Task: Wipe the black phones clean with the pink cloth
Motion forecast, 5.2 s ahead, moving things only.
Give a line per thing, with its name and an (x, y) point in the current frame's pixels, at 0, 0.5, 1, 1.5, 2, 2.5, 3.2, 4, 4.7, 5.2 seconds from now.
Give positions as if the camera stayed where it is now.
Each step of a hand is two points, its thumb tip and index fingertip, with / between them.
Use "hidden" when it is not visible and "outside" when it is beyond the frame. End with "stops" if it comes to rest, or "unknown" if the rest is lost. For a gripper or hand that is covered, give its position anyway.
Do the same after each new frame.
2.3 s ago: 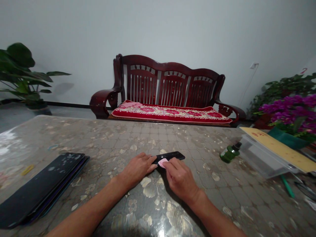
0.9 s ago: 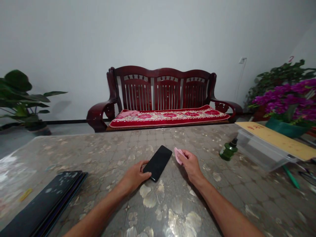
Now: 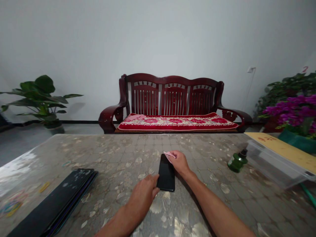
black smartphone: (166, 172) (163, 179) (162, 179) (163, 180) (162, 179) stops
small pink cloth: (169, 155) (169, 157) (157, 160) (155, 161) (158, 166) (160, 167) (161, 170) stops
left hand: (155, 190)/(160, 180) (156, 204)/(163, 187) (157, 202)/(164, 192) (157, 203)/(164, 192) (158, 202)/(163, 192) (159, 201)/(163, 192) (158, 202)/(162, 193) (158, 201)/(162, 194) (159, 199)/(164, 195) (159, 199)/(164, 196)
right hand: (167, 155)/(166, 157) (168, 157)/(166, 158) (161, 160)/(157, 163) (160, 160)/(154, 163) (162, 164)/(155, 169) (165, 165)/(158, 170) (166, 167)/(160, 172) (169, 170)/(163, 174) stops

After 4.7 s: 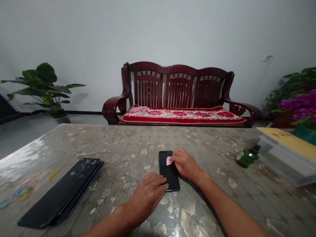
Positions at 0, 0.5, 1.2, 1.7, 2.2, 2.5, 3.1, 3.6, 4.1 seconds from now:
black smartphone: (169, 170) (169, 171) (169, 171) (169, 171) (169, 171) (170, 171) (166, 164) (165, 167) (163, 167)
small pink cloth: (169, 161) (169, 162) (168, 171) (169, 173) (177, 162) (183, 155) (183, 152) (175, 157) (173, 155)
left hand: (165, 191)/(171, 188) (166, 191)/(170, 188) (167, 191)/(168, 192) (166, 191)/(167, 189) (147, 172)/(161, 159) (154, 164)/(176, 161) (156, 171)/(160, 158) (157, 180)/(160, 158) (156, 177)/(160, 163)
right hand: (176, 161)/(170, 165) (175, 163)/(170, 166) (174, 168)/(169, 172) (175, 170)/(170, 174) (183, 163)/(177, 166) (186, 157)/(180, 157) (183, 152)/(180, 152) (180, 159)/(175, 160) (175, 157)/(171, 158)

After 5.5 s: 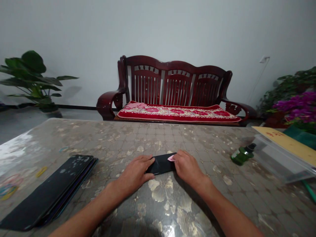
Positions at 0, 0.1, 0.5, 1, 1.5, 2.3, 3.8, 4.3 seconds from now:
small pink cloth: (171, 158) (167, 161) (172, 162) (172, 166) (173, 166) (174, 157) (166, 163) (167, 165)
right hand: (175, 160)/(169, 161) (172, 163)/(166, 163) (176, 163)/(172, 166) (175, 165)/(171, 169) (175, 166)/(173, 169) (178, 158)/(176, 160) (171, 162)/(169, 165) (171, 163)/(169, 167)

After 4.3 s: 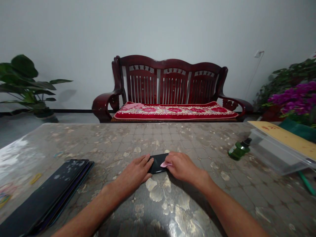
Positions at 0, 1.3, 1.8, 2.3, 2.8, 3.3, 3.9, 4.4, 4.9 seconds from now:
small pink cloth: (164, 164) (168, 151) (170, 150) (169, 152) (168, 156) (165, 160) (165, 163) (167, 160) (169, 158)
right hand: (168, 163)/(167, 166) (171, 153)/(169, 155) (173, 153)/(169, 154) (172, 155)/(167, 155) (174, 160)/(167, 159) (173, 163)/(166, 162) (172, 165)/(165, 165) (174, 164)/(168, 164) (174, 161)/(169, 161)

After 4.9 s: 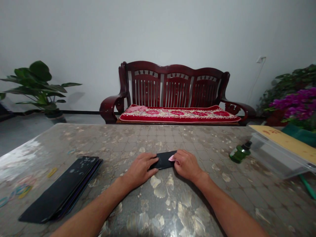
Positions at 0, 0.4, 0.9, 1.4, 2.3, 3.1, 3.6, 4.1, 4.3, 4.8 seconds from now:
black smartphone: (162, 161) (162, 160) (164, 159) (166, 155) stops
small pink cloth: (172, 159) (170, 159) (169, 158) (170, 155) (169, 152) (175, 151) (175, 150) (175, 151) (167, 156) (167, 155)
left hand: (156, 169)/(159, 160) (156, 169)/(159, 160) (157, 169)/(160, 160) (157, 163)/(161, 154) stops
right hand: (177, 162)/(172, 161) (175, 162)/(169, 162) (174, 159)/(169, 160) (175, 156)/(169, 157) (174, 154)/(168, 154) (178, 154)/(172, 153) (178, 154)/(173, 153) (178, 154)/(172, 153) (172, 157)/(167, 157) (173, 156)/(167, 157)

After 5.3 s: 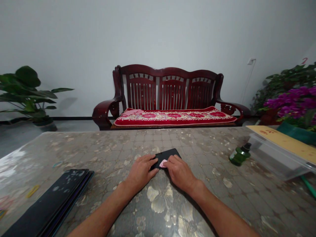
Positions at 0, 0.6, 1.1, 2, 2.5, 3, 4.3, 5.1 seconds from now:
small pink cloth: (163, 164) (170, 156) (167, 161) (169, 161) (171, 163) (173, 165) (168, 164) (175, 158)
left hand: (156, 169)/(158, 161) (161, 178)/(162, 168) (162, 177)/(165, 176) (161, 173)/(164, 175) (160, 153)/(174, 152) (155, 159)/(168, 150) (152, 174)/(155, 159) (150, 174)/(155, 161)
right hand: (169, 164)/(163, 165) (174, 158)/(168, 159) (172, 161)/(166, 162) (172, 163)/(167, 164) (176, 167)/(170, 168) (180, 167)/(173, 168) (175, 167)/(168, 166) (179, 161)/(172, 161)

